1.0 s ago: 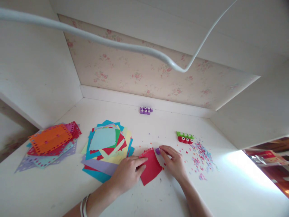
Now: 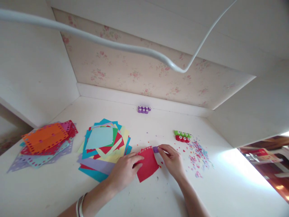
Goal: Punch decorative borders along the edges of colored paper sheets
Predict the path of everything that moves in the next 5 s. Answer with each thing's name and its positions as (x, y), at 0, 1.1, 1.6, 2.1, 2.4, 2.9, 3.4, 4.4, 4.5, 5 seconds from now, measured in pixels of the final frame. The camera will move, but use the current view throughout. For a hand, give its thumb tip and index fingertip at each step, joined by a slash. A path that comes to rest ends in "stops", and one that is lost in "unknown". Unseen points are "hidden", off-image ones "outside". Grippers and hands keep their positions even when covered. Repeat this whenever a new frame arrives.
small purple craft punch: (156, 149) (156, 148) (156, 149) (153, 151) (151, 151) (150, 150) (150, 151) (161, 149) (161, 148) (185, 130)
left hand: (141, 163)/(147, 160) (141, 163)/(144, 158) (142, 162)/(144, 158) (142, 165)/(146, 159) (144, 168)/(147, 164) (145, 170)/(147, 165) (145, 170)/(147, 166) (144, 167)/(149, 166) (143, 167)/(149, 166) (141, 167)/(148, 164)
right hand: (161, 148)/(158, 148) (161, 150)/(158, 149) (160, 151)/(157, 150) (156, 153)/(152, 151) (155, 153)/(151, 151) (154, 155)/(150, 151) (154, 152)/(149, 153) (162, 148)/(161, 144) (162, 148)/(161, 145) (187, 131)/(186, 129)

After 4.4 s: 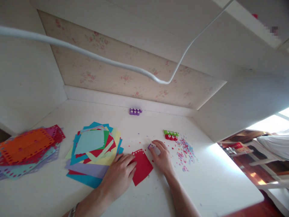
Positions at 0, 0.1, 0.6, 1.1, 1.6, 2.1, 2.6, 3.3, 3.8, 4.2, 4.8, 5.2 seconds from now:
small purple craft punch: (151, 147) (151, 147) (172, 129) stops
bunch of small colored paper sheets: (92, 142) (92, 142) (92, 142) (92, 142) (92, 139) (95, 138) (94, 137) (95, 136) (95, 136) (96, 136) (94, 138) (93, 132)
left hand: (135, 166)/(140, 165) (134, 166)/(140, 165) (133, 166)/(139, 163) (132, 166)/(139, 163) (113, 147)/(111, 139) (94, 143)/(98, 139) (91, 145)/(99, 138) (91, 141)/(95, 133) (91, 142)/(95, 137) (96, 149)/(102, 140) (101, 150)/(103, 135) (87, 140)/(90, 127)
right hand: (152, 147)/(151, 143) (152, 147)/(151, 144) (175, 129)/(174, 128) (178, 129)/(177, 129) (164, 140)/(161, 142) (150, 151)/(146, 156) (148, 152)/(146, 159) (148, 153)/(144, 157) stops

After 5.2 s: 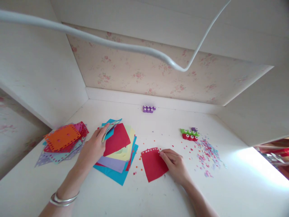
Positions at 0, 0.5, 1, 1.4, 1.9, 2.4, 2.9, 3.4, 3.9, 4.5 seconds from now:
left hand: (105, 136)/(107, 124) (102, 134)/(102, 129) (105, 133)/(105, 127) (101, 138)/(114, 132) (117, 144)/(117, 134) (114, 138)/(114, 139) (102, 132)/(104, 125) (114, 138)/(114, 130) (113, 137)/(113, 129) (108, 135)/(112, 128)

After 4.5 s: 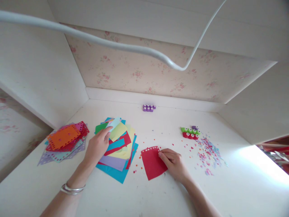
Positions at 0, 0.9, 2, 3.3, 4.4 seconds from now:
bunch of small colored paper sheets: (114, 128) (113, 128) (119, 131) (124, 132) (122, 126)
left hand: (108, 134)/(111, 127) (115, 136)/(115, 131) (110, 135)/(105, 123) (118, 139)/(117, 134) (113, 141)/(117, 143)
right hand: (161, 153)/(158, 159) (161, 153)/(158, 159) (153, 148)/(151, 140) (128, 135)/(129, 125) (125, 126)/(124, 122)

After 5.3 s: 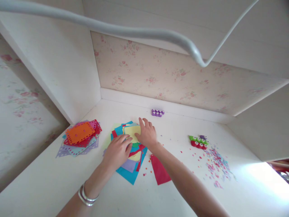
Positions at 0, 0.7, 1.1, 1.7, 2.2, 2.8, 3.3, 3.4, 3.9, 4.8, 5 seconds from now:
red paper sheet with punched border: (162, 169) (162, 169) (164, 167) (161, 164) (161, 164) (165, 162) (161, 159) (160, 158) (162, 164) stops
small purple craft punch: (160, 115) (160, 115) (160, 115) (160, 115) (163, 118) (175, 150) (172, 152) (173, 152) (173, 154) (170, 157) (169, 157)
left hand: (131, 144)/(133, 141) (140, 150)/(142, 147) (161, 180)/(167, 175) (156, 174)/(163, 171) (155, 174)/(161, 171) (162, 165)/(162, 154) (156, 159)/(164, 149) (156, 158)/(162, 147) (161, 157)/(164, 157) (160, 157)/(163, 154) (160, 158)/(163, 153)
right hand: (137, 134)/(139, 119) (196, 138)/(192, 134) (218, 143)/(213, 139) (175, 128)/(171, 122) (162, 118)/(161, 117) (179, 152)/(176, 148) (177, 155)/(173, 151) (178, 154)/(174, 151) (179, 156)/(175, 152) (175, 159)/(171, 156) (174, 159)/(170, 156)

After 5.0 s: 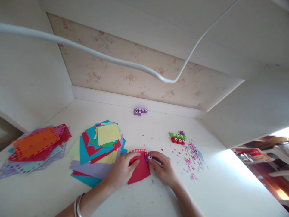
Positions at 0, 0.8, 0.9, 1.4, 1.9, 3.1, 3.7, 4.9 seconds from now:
small purple craft punch: (147, 157) (147, 159) (146, 158) (146, 159) (146, 158) (161, 151) (163, 152) (163, 148)
left hand: (138, 160)/(141, 155) (143, 179)/(145, 168) (143, 179)/(145, 168) (145, 183)/(145, 168) (146, 183)/(146, 169) (141, 178)/(145, 164) (139, 175)/(140, 157) (139, 175)/(140, 157)
right hand: (152, 160)/(148, 157) (151, 162)/(146, 158) (151, 162)/(146, 158) (150, 162)/(146, 159) (149, 159)/(144, 161) (163, 151)/(161, 148) (170, 147)/(169, 146) (165, 148)/(163, 148)

